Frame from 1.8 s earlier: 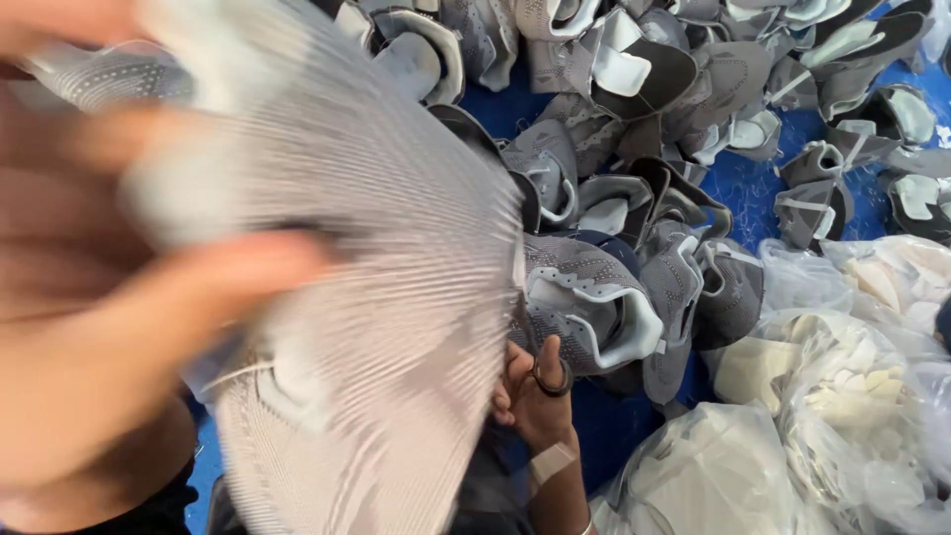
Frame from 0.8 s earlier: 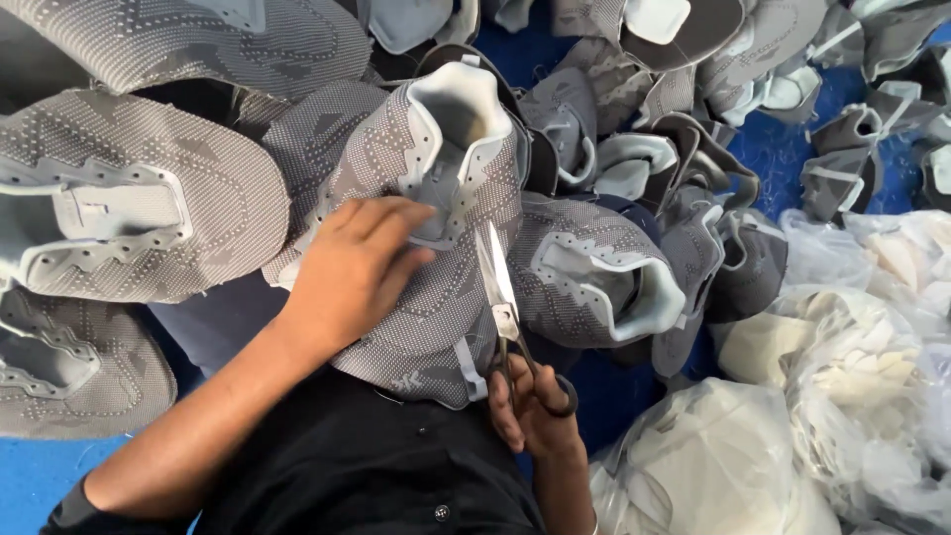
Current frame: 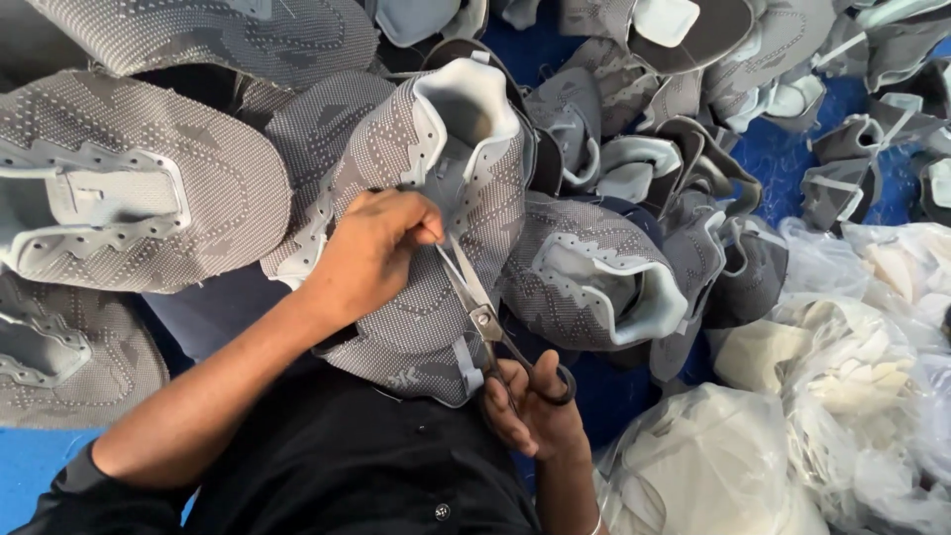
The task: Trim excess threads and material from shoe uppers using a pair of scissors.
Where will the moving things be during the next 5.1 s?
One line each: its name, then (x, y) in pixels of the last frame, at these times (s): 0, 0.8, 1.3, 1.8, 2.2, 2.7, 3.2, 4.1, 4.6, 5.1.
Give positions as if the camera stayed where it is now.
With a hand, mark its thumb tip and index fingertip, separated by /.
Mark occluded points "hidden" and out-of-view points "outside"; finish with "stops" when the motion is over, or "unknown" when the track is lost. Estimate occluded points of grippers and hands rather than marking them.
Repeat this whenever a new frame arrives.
metal scissors: (484, 321) (477, 323) (485, 305) (505, 302) (515, 310) (523, 306) (519, 305) (473, 315) (478, 316) (453, 301)
grey knit shoe upper: (431, 208) (435, 220) (433, 214) (433, 217) (499, 159) (406, 105) (410, 208) stops
left hand: (418, 233)/(431, 234) (396, 237)/(392, 234) (393, 239)/(382, 230) (417, 318)/(376, 258) (398, 248)/(400, 204) (410, 189)/(405, 148) (444, 363)/(463, 326) (402, 233)/(404, 226) (362, 221)/(382, 190) (373, 227)/(382, 221)
right hand: (554, 354)/(502, 398) (552, 358)/(499, 400) (542, 356)/(492, 385) (554, 356)/(501, 374) (556, 364)/(498, 370) (557, 361)/(504, 372) (526, 355)/(501, 369) (537, 349)/(494, 392) (543, 358)/(492, 395) (527, 321)/(484, 378)

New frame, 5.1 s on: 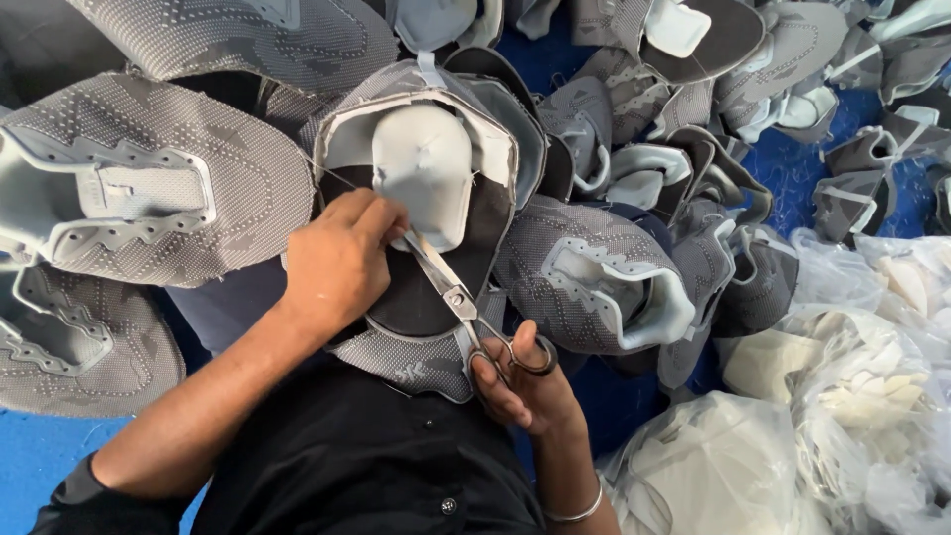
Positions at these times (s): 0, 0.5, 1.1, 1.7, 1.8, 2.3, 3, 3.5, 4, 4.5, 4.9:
metal scissors: (461, 303) (459, 308) (498, 305) (481, 284) (485, 286) (485, 289) (513, 294) (502, 298) stops
grey knit shoe upper: (416, 208) (418, 212) (439, 232) (440, 234) (440, 234) (439, 235) (439, 234) (436, 234) (439, 239) stops
left hand: (384, 229)/(393, 223) (409, 174)/(403, 131) (452, 208)/(460, 169) (439, 195)/(436, 190) (438, 191)/(434, 187) (438, 187)/(435, 180) (437, 183)/(432, 173) (424, 191)/(402, 170) (426, 228)/(423, 203) (418, 228)/(416, 203) (416, 244)/(424, 226)
right hand: (534, 325)/(490, 380) (524, 346)/(482, 386) (552, 361)/(497, 379) (531, 340)/(488, 361) (530, 342)/(488, 360) (543, 342)/(490, 363) (530, 363)/(501, 363) (505, 373)/(506, 364) (506, 366)/(496, 373) (507, 373)/(498, 370) (495, 369)/(501, 374)

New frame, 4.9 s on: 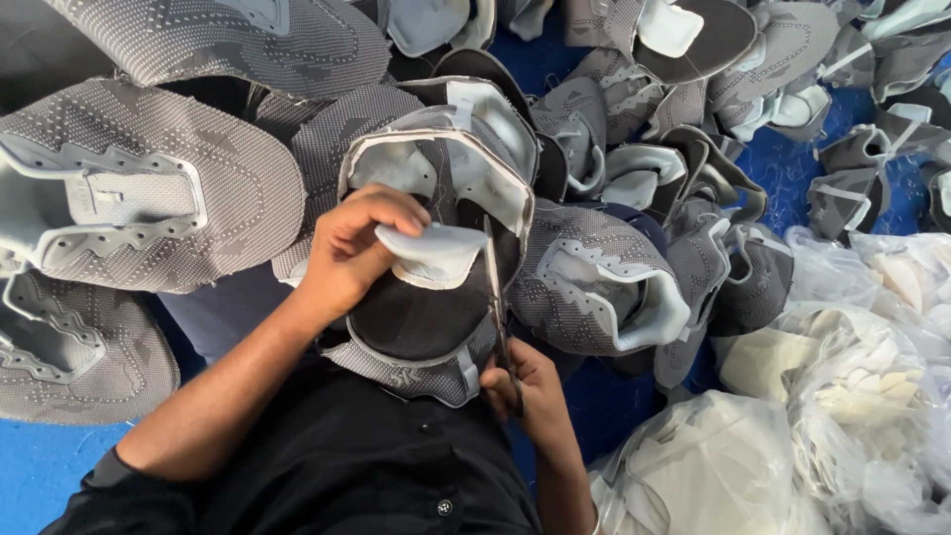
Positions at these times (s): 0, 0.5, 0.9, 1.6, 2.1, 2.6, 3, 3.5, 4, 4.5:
metal scissors: (496, 305) (508, 352) (511, 368) (503, 372) (500, 394) (490, 384) (527, 367) (517, 321) (519, 327) (523, 316)
grey knit shoe upper: (434, 242) (427, 234) (428, 235) (435, 236) (430, 230) (430, 229) (436, 225) (452, 224) (431, 113) (384, 109)
left hand: (405, 245)/(412, 227) (412, 313)/(411, 292) (438, 308)/(441, 279) (413, 275)/(414, 271) (439, 323)/(438, 299) (431, 304)/(435, 285) (378, 276)/(364, 247) (376, 299)/(433, 246) (253, 68)/(334, 38) (277, 128)/(340, 107)
right hand: (488, 369)/(494, 374) (530, 417)/(511, 413) (584, 394)/(540, 441) (576, 406)/(529, 449) (586, 423)/(514, 442) (565, 416)/(526, 456) (599, 424)/(527, 422) (529, 377)/(496, 377) stops

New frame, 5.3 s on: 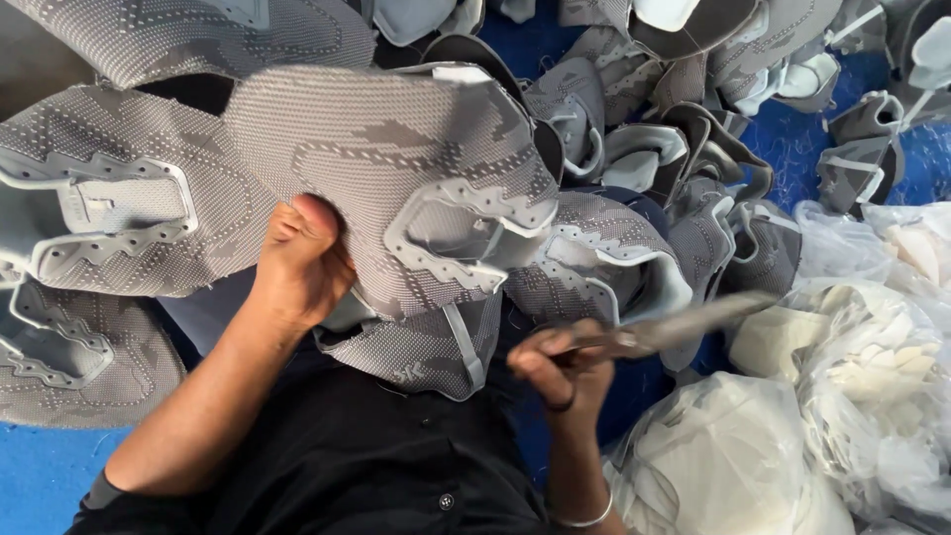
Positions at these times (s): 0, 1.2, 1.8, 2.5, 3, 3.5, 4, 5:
metal scissors: (624, 343) (727, 307) (600, 259) (606, 285) (600, 304) (620, 336) (821, 262) (815, 229)
grey knit shoe upper: (401, 186) (359, 157) (489, 258) (465, 190) (362, 198) stops
left hand: (315, 214)/(335, 222) (274, 196)/(319, 176) (376, 314)/(399, 329) (390, 237)/(366, 179) unknown
right hand: (524, 356)/(549, 346) (655, 307)/(642, 309) (526, 283)/(520, 243) (537, 297)/(533, 288) (539, 312)/(527, 312) (560, 356)/(546, 363) (757, 264)/(766, 286) outside

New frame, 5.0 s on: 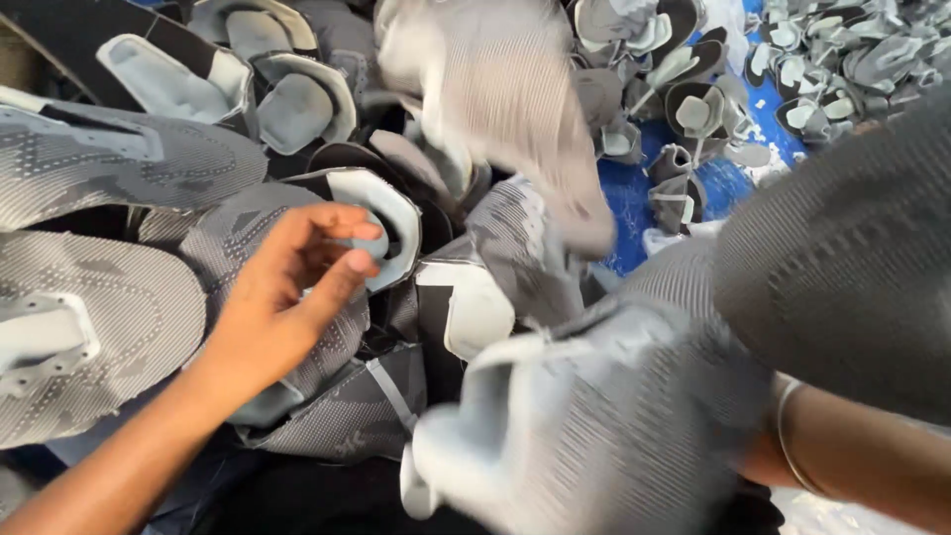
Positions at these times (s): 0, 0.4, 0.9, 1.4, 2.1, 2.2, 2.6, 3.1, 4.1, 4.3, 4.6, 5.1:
metal scissors: (650, 240) (618, 217) (609, 158) (528, 349) (469, 342) (455, 352) (407, 410) (401, 372) (393, 451) (338, 400) (286, 379) (276, 384)
grey knit shoe upper: (594, 424) (480, 380) (439, 343) (300, 280) (386, 252) (390, 245) (245, 250) (247, 263) (73, 377) (90, 398) (66, 393) (77, 401)
grey knit shoe upper: (840, 267) (461, 189) (421, 137) (291, 141) (332, 149) (332, 149) (303, 152) (283, 151) (269, 229) stops
grey knit shoe upper: (498, 104) (515, 160) (536, 224) (554, 283) (554, 283) (554, 283) (472, 245) (465, 241) (398, 254) stops
left hand: (357, 264)/(360, 229) (357, 299)/(355, 253) (435, 418)/(418, 327) (92, 306)/(109, 279) (373, 319)/(386, 264) (367, 321)/(384, 278) (213, 314)/(198, 286) (257, 336)/(235, 314) outside outside/(4, 459) outside outside
right hand: (727, 219)/(740, 177) (503, 287)/(529, 262) (495, 189)/(520, 199) (557, 407)/(503, 413) (482, 386)/(449, 414) (484, 401)/(447, 427) (419, 474)/(415, 473) (480, 412)/(406, 454) (430, 452)/(429, 522) (427, 428)/(382, 482) (347, 453)/(339, 463) (323, 432)/(318, 470)

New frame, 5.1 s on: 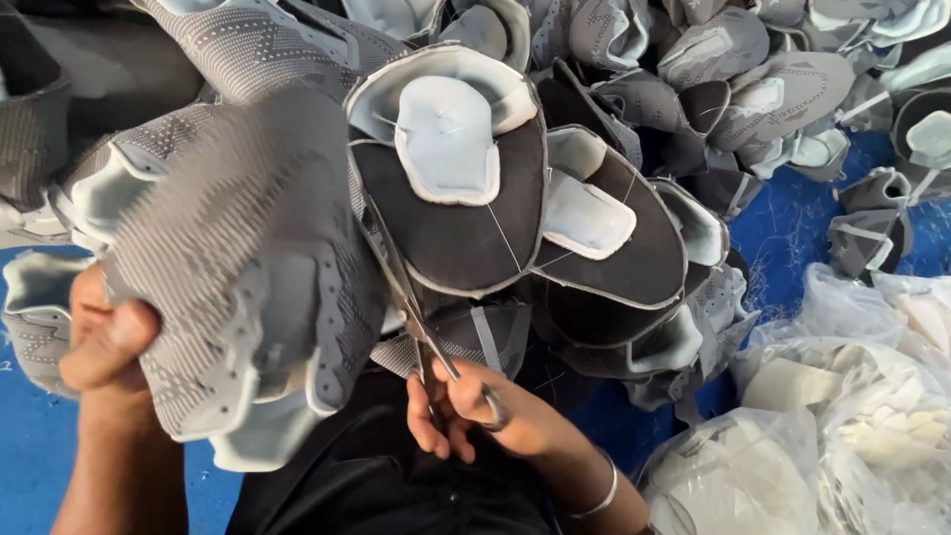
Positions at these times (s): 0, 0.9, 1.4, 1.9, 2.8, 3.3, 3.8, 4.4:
metal scissors: (410, 315) (517, 384) (554, 342) (585, 308) (525, 339) (487, 361) (437, 347) (481, 340)
grey knit shoe upper: (245, 275) (376, 213) (365, 239) (456, 194) (466, 229) (465, 234) (439, 230) (464, 219)
left hand: (130, 331)/(171, 282) (279, 204)/(303, 169) (245, 210)/(286, 205) (442, 273)/(451, 268) (435, 263)/(443, 233) (406, 243)/(408, 238) (350, 256)/(341, 258) (363, 230)/(358, 232)
right hand: (446, 375)/(423, 408) (564, 438)/(501, 419) (491, 391)/(510, 323) (549, 354)/(541, 367) (530, 417)/(524, 418) (568, 402)/(498, 448) (485, 409)/(454, 440) (503, 416)/(482, 436)

